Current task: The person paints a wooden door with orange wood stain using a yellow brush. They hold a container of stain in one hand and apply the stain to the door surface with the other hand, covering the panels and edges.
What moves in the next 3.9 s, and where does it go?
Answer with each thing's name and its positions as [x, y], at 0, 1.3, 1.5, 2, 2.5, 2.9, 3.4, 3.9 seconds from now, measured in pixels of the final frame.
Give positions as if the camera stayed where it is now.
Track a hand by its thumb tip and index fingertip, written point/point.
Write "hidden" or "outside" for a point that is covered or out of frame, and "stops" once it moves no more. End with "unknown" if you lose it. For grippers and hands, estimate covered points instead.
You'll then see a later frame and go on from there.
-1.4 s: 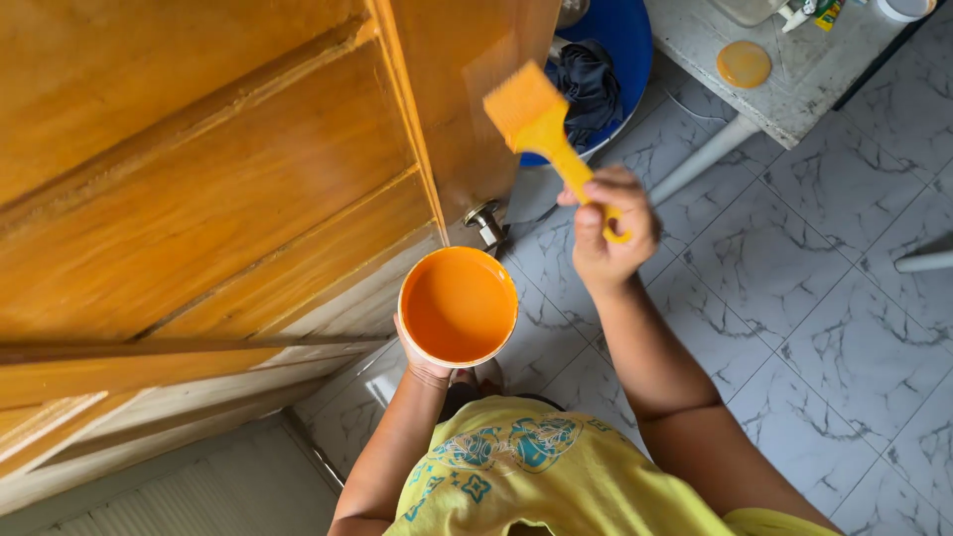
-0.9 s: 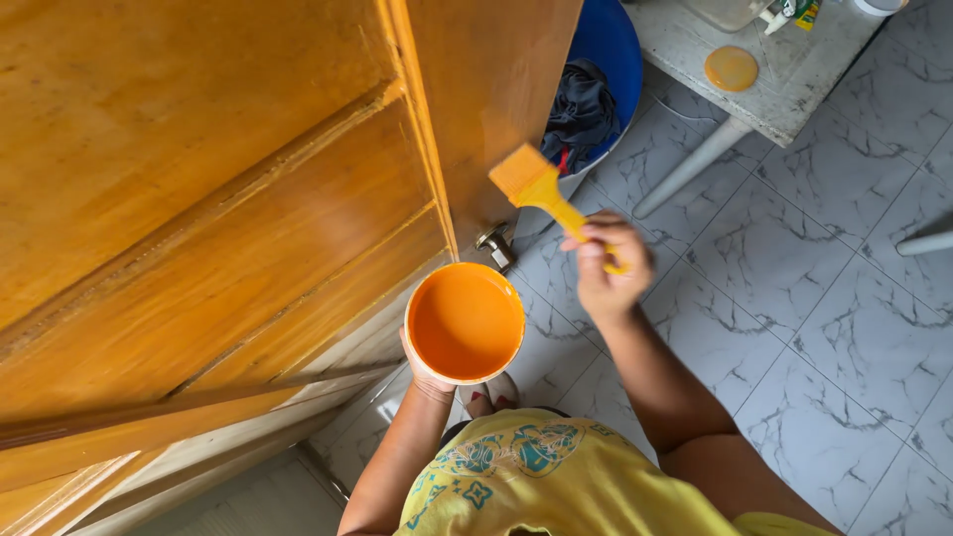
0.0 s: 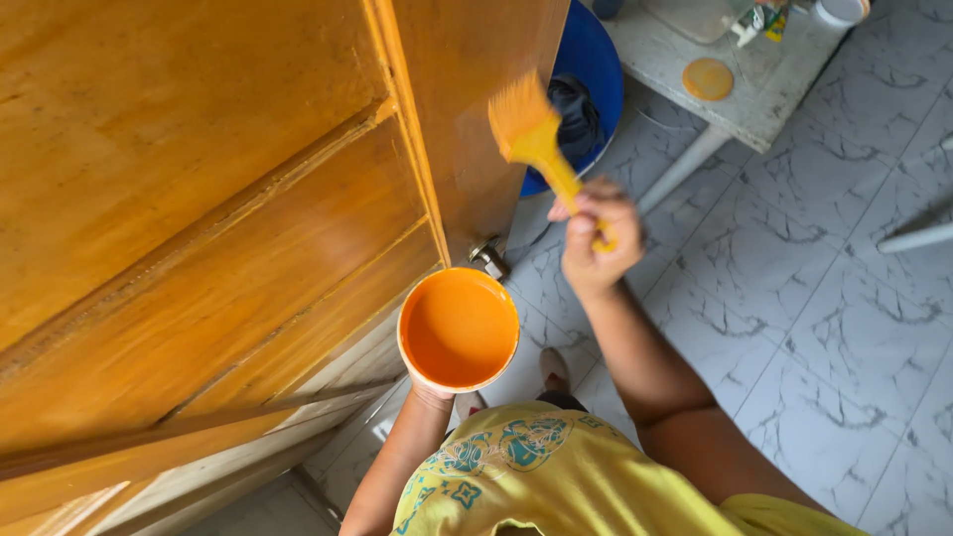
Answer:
white tub of orange wood stain: [459, 331] [483, 356] [472, 360] [457, 362] [463, 343] [490, 314] [503, 299] [469, 302]
yellow paintbrush: [548, 158] [515, 257] [502, 225] [496, 229] [499, 237] [504, 144] [502, 1] outside
left hand: [420, 308]/[456, 288] [445, 364]/[468, 317] [429, 372]/[454, 324] [411, 372]/[436, 326] [414, 349]/[439, 304] [435, 319]/[462, 270] [446, 328]/[474, 258] [431, 342]/[440, 276]
right hand: [578, 217]/[583, 201] [523, 292]/[521, 271] [528, 277]/[530, 251] [525, 286]/[524, 254] [513, 275]/[513, 250] [511, 206]/[517, 175] [522, 102]/[531, 56] outside

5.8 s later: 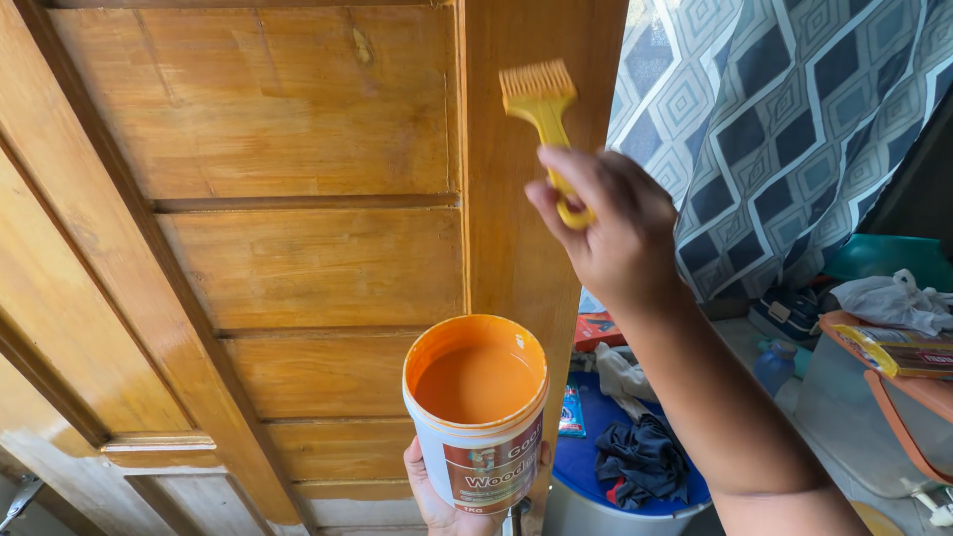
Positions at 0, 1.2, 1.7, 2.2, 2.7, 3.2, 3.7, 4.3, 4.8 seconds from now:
white tub of orange wood stain: [476, 411] [477, 425] [465, 444] [441, 478] [423, 480] [355, 437] [302, 419] [285, 418] [274, 417]
yellow paintbrush: [551, 137] [561, 279] [555, 338] [538, 378] [460, 430] [398, 361] [301, 320] [245, 313] [404, 287]
left hand: [422, 434]/[463, 393] [412, 450]/[468, 403] [394, 476]/[451, 420] [362, 521]/[419, 457] [342, 529]/[392, 466] [284, 486]/[334, 430] [227, 457]/[284, 412] [212, 449]/[274, 407] [204, 441]/[274, 400]
right hand: [537, 197]/[555, 169] [558, 312]/[566, 293] [561, 364]/[565, 349] [598, 393]/[584, 385] [481, 395]/[483, 404] [439, 348]/[441, 351] [327, 333]/[335, 329] [266, 329]/[274, 321] [425, 302]/[434, 303]

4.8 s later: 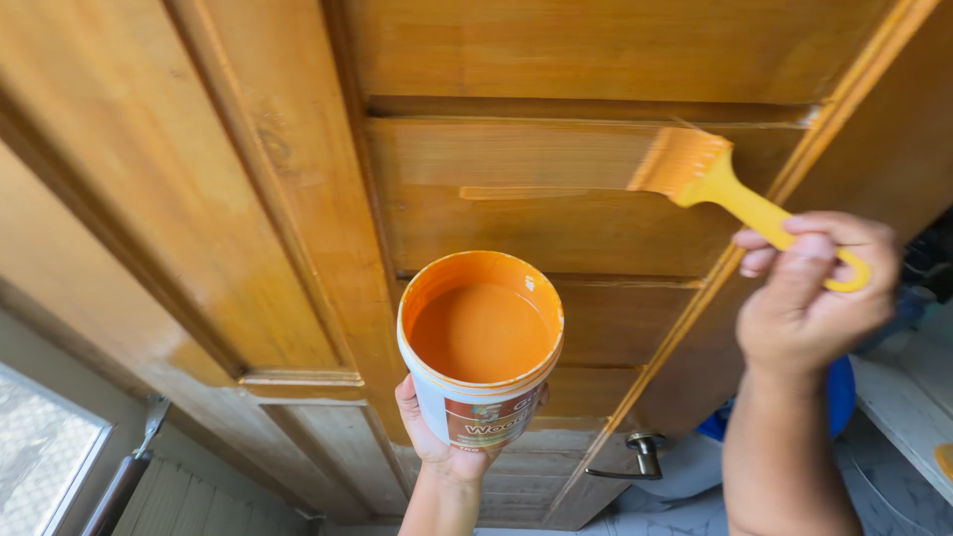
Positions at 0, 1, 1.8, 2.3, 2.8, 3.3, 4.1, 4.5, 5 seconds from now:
white tub of orange wood stain: [479, 347] [478, 356] [456, 374] [462, 377] [457, 381] [457, 385] [468, 377] [513, 366] [530, 356]
yellow paintbrush: [742, 201] [786, 246] [752, 263] [574, 266] [567, 304] [736, 284] [712, 276] [684, 271] [723, 222]
left hand: [408, 371]/[470, 326] [412, 383]/[466, 335] [396, 410]/[452, 348] [403, 411]/[458, 353] [402, 415]/[450, 358] [403, 421]/[444, 367] [414, 414]/[456, 361] [456, 395]/[505, 341] [474, 384]/[530, 335]
right hand: [815, 229]/[800, 230] [849, 282]/[827, 280] [823, 293]/[804, 284] [602, 299]/[596, 296] [605, 347]/[600, 337] [786, 317]/[775, 312] [761, 308]/[753, 296] [732, 318]/[722, 312] [791, 271]/[776, 257]

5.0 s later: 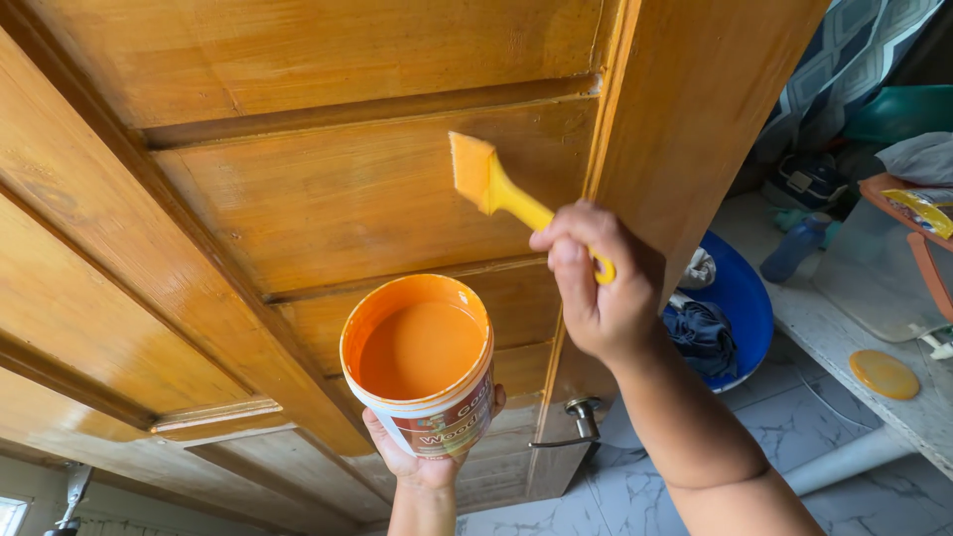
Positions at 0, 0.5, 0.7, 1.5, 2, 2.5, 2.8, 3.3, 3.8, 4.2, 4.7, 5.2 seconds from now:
white tub of orange wood stain: [420, 363] [408, 365] [396, 369] [346, 380] [341, 378] [333, 384] [335, 390] [334, 399] [343, 417] [362, 407] [385, 394] [396, 398]
yellow paintbrush: [521, 205] [486, 200] [595, 158] [610, 165] [283, 246] [542, 224] [302, 278] [546, 263] [412, 281] [560, 298] [588, 292] [583, 295]
left hand: [360, 406]/[423, 341] [348, 410]/[406, 342] [335, 414]/[394, 348] [288, 430]/[338, 362] [284, 426]/[339, 357] [277, 429]/[320, 368] [282, 433]/[330, 368] [281, 443]/[331, 377] [278, 473]/[341, 395] [303, 442]/[361, 382] [330, 416]/[386, 367] [338, 424]/[408, 365]
right hand: [583, 240]/[573, 229] [545, 228]/[534, 220] [636, 171]/[619, 174] [663, 184]/[647, 187] [322, 272]/[316, 267] [591, 255]/[583, 246] [339, 298]/[334, 295] [595, 287]/[588, 281] [446, 305]/[442, 302] [597, 335]/[592, 330] [616, 323]/[608, 318] [618, 339]/[632, 315]

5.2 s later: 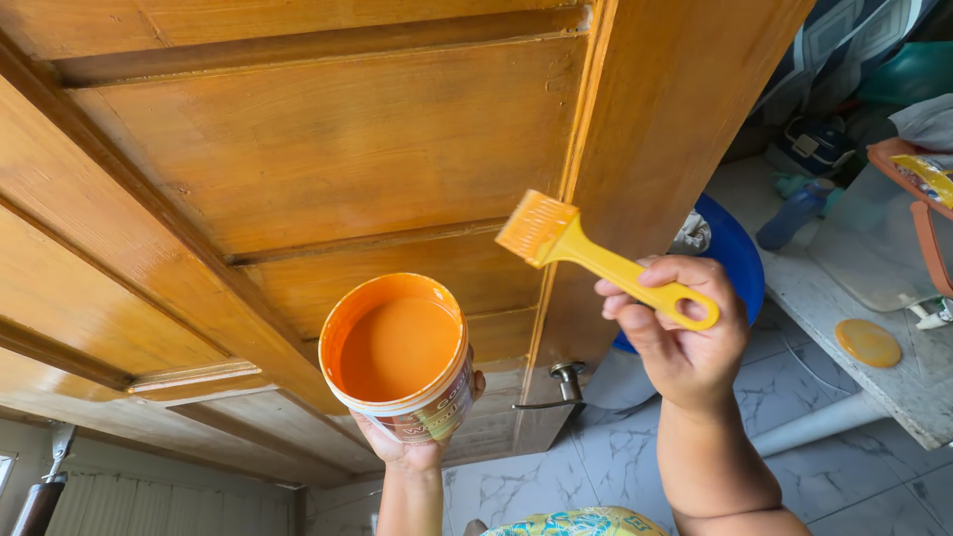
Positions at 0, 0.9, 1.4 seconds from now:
white tub of orange wood stain: [398, 356] [353, 391] [346, 391]
yellow paintbrush: [599, 261] [594, 295] [575, 288]
left hand: [338, 377]/[411, 323] [303, 410]/[366, 357] [298, 408]/[359, 357]
right hand: [632, 308]/[649, 284] [623, 327]/[630, 307] [602, 309]/[607, 296]

